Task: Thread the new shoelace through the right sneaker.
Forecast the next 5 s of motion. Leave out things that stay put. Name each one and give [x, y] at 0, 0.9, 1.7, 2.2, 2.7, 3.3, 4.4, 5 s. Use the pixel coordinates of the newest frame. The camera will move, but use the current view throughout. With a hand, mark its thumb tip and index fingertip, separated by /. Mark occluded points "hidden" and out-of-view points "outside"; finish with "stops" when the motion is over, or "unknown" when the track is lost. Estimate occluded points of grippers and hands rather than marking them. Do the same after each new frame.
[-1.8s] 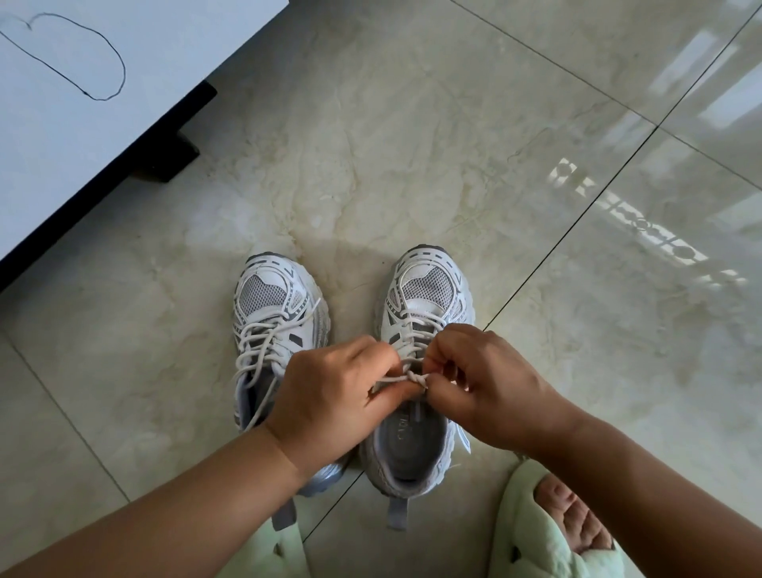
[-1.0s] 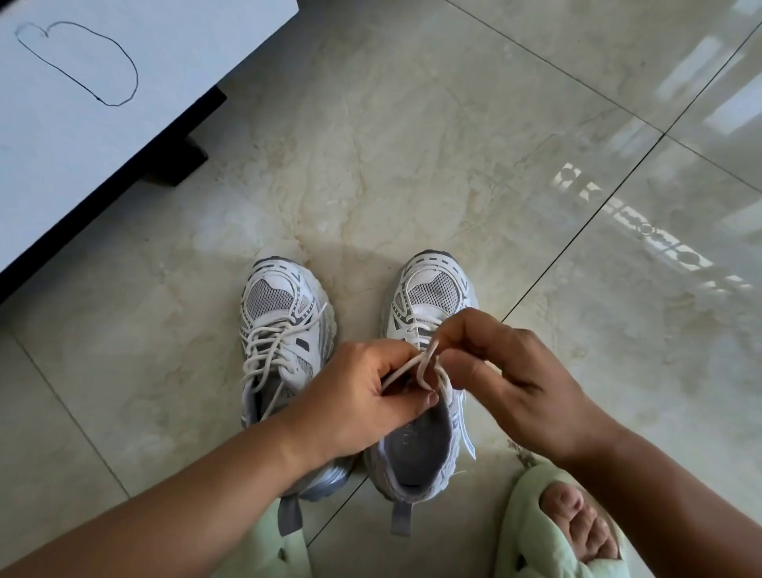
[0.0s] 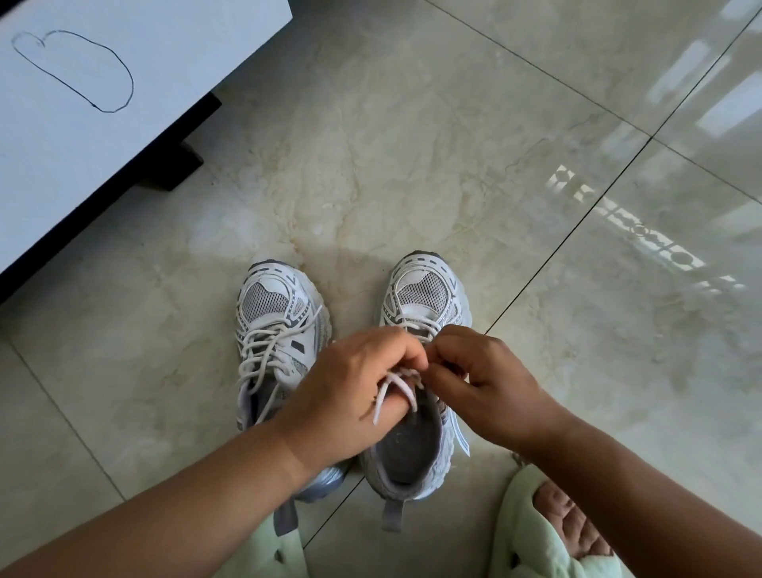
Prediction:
white and grey sneaker: [417, 369] [410, 363] [459, 371] stops
white and grey sneaker: [281, 367] [281, 367] [261, 390] [285, 390] [328, 408] [337, 411] [318, 421] [331, 421]
left hand: [409, 380]/[422, 365] [380, 368]/[364, 375] [276, 378]/[257, 359] [292, 388]/[288, 370] [317, 360]/[315, 361] [328, 369]/[327, 369] [324, 403]/[320, 397] [327, 398]/[316, 409]
right hand: [422, 363]/[426, 383] [462, 359]/[467, 359] [287, 368]/[292, 366] [290, 389]/[299, 366] [337, 345]/[338, 351] [333, 375]/[352, 376] [320, 379]/[335, 390] [329, 394]/[354, 395]

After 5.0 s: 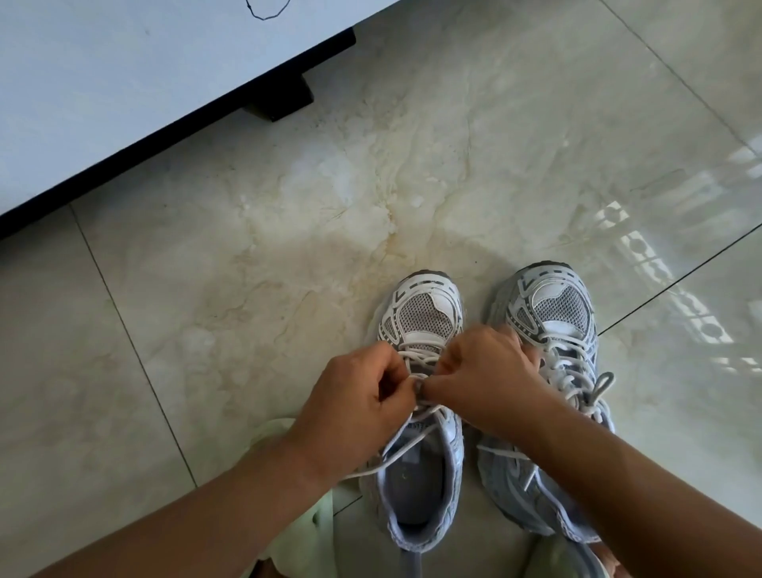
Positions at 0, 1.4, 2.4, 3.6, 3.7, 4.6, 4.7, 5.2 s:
white and grey sneaker: [419, 405] [421, 385] [423, 384] [422, 382] [423, 383] [434, 364] [429, 359] [436, 356]
left hand: [415, 380]/[407, 388] [419, 384]/[408, 387] [395, 361]/[391, 366] [389, 390]/[388, 397] [371, 378]/[373, 382] [406, 376]/[395, 369] [406, 369]/[393, 366] [419, 349]/[380, 362]
right hand: [415, 376]/[440, 384] [422, 379]/[430, 368] [457, 364]/[459, 381] [450, 411]/[473, 419] [462, 414]/[485, 418] [500, 392]/[528, 403] [502, 386]/[528, 397] [483, 366]/[501, 388]

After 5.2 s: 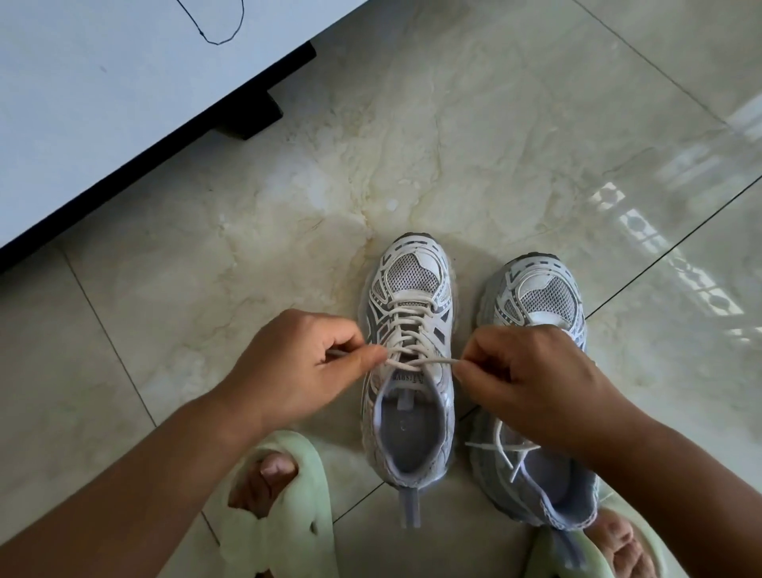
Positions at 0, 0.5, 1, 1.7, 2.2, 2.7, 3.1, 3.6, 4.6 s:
left hand: [388, 352]/[356, 367] [423, 323]/[399, 351] [404, 375]/[406, 348] [419, 341]/[409, 336] [409, 357]/[383, 352] [353, 357]/[332, 373] [407, 330]/[425, 341] [439, 337]/[447, 335] [419, 360]/[406, 347]
right hand: [455, 363]/[475, 383] [407, 378]/[397, 374] [408, 372]/[411, 375] [422, 343]/[415, 343] [428, 329]/[445, 356] [475, 348]/[506, 362] [466, 339]/[486, 354] [430, 318]/[432, 321] [422, 382]/[416, 373]

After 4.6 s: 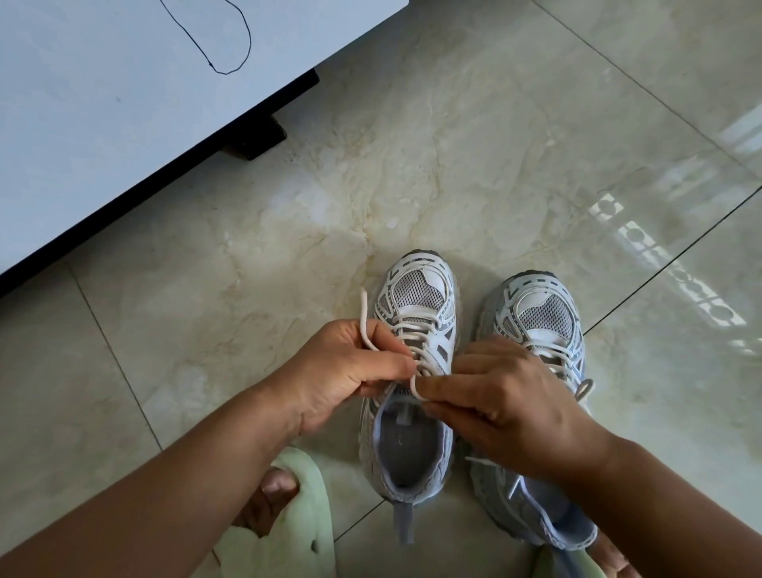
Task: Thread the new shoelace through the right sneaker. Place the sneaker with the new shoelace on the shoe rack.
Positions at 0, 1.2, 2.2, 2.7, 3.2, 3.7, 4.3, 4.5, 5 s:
white and grey sneaker: [538, 403] [538, 403] [529, 327] [529, 319] [523, 272] [544, 162] hidden hidden hidden
white and grey sneaker: [410, 373] [410, 374] [418, 346] [423, 341] [436, 323] [400, 285] hidden hidden hidden
left hand: [419, 378]/[407, 366] [393, 408]/[376, 380] [356, 414]/[396, 330] [435, 368]/[429, 315] [448, 346]/[442, 296] [409, 308]/[393, 235] unknown
right hand: [421, 401]/[416, 391] [458, 346]/[459, 351] [503, 367]/[550, 361] [448, 361]/[494, 353] [478, 344]/[515, 323] [497, 373]/[527, 315] unknown

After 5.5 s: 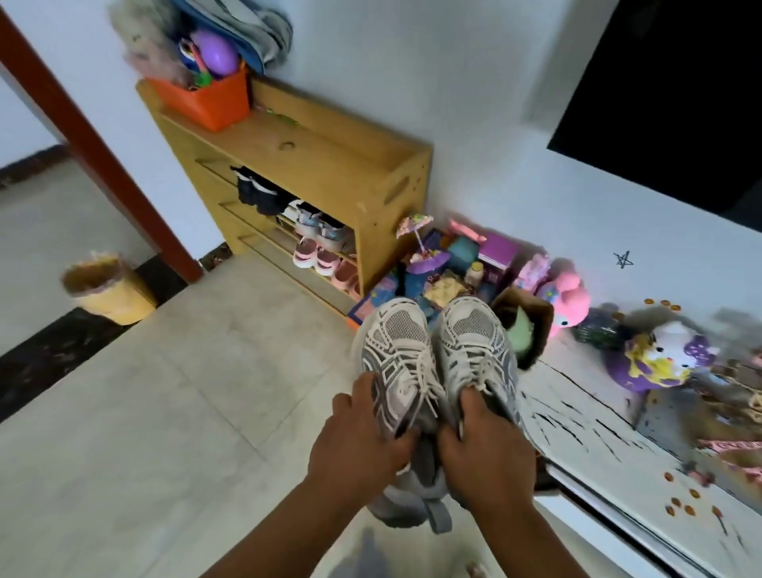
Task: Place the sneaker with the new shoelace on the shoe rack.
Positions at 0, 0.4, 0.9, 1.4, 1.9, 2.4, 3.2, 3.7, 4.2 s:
white and grey sneaker: [479, 379] [352, 254] [263, 206] [193, 217] [227, 246] [278, 290] [301, 282] [305, 286] [313, 278]
white and grey sneaker: [401, 399] [295, 275] [222, 225] [159, 216] [200, 246] [257, 286] [289, 277] [288, 277] [295, 267]
left hand: [424, 421]/[378, 363] [305, 285]/[269, 259] [216, 233]/[213, 225] [143, 220]/[154, 206] [189, 250]/[199, 236] [249, 287]/[262, 283] [289, 271]/[292, 270] [283, 295]/[283, 284] [290, 281]/[291, 273]
right hand: [439, 405]/[453, 395] [323, 285]/[333, 279] [239, 225]/[242, 222] [144, 231]/[164, 225] [190, 253]/[204, 254] [259, 294]/[264, 294] [289, 296]/[300, 273] [291, 305]/[298, 293] [306, 289]/[307, 281]

